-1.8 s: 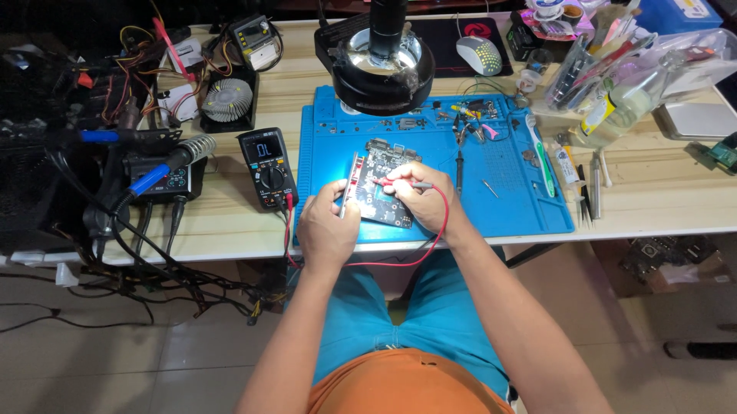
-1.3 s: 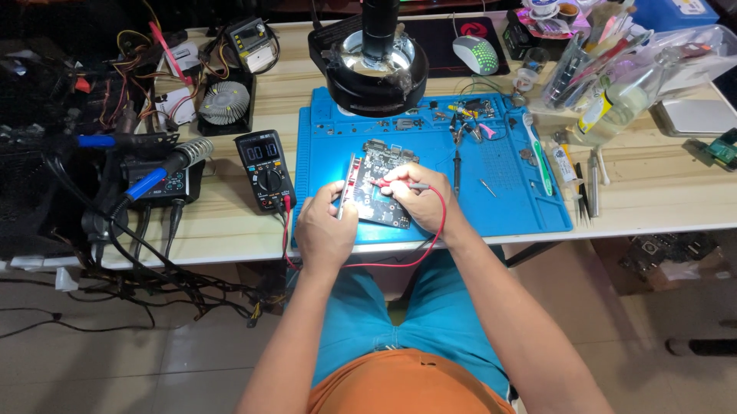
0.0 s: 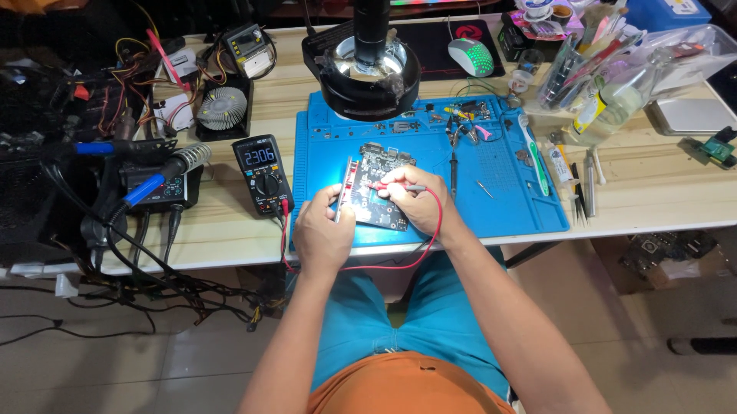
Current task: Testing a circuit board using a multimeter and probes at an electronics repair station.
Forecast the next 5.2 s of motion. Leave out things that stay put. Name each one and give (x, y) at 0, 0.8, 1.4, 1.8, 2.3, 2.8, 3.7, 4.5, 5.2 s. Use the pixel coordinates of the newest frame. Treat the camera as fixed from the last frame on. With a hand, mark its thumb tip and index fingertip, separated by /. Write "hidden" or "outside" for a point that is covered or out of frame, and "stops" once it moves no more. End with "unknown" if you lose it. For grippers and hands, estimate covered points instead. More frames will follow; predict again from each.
left hand: (344, 211)/(339, 191) (344, 211)/(339, 190) (344, 210)/(339, 190) (348, 210)/(339, 184) (381, 341)/(378, 298) unknown

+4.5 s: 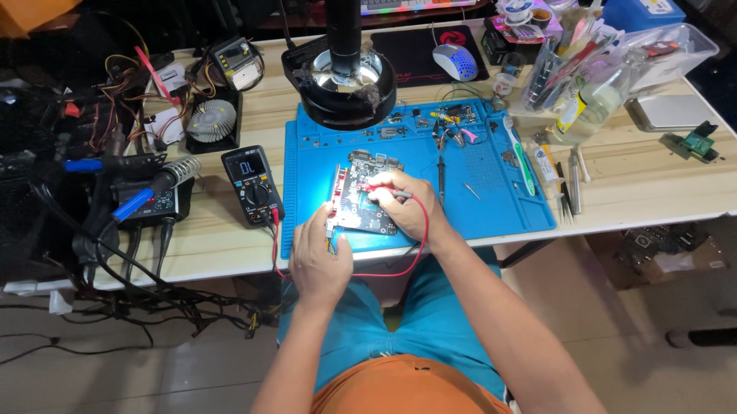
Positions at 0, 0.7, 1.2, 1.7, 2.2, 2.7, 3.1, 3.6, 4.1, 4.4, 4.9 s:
red multimeter probe: (386, 192) (391, 180) (380, 168) (382, 164) (377, 170) stops
right hand: (376, 191)/(369, 182) (382, 184)/(380, 176) (369, 175)/(368, 171) (372, 169)/(377, 158) (367, 177)/(371, 167) stops

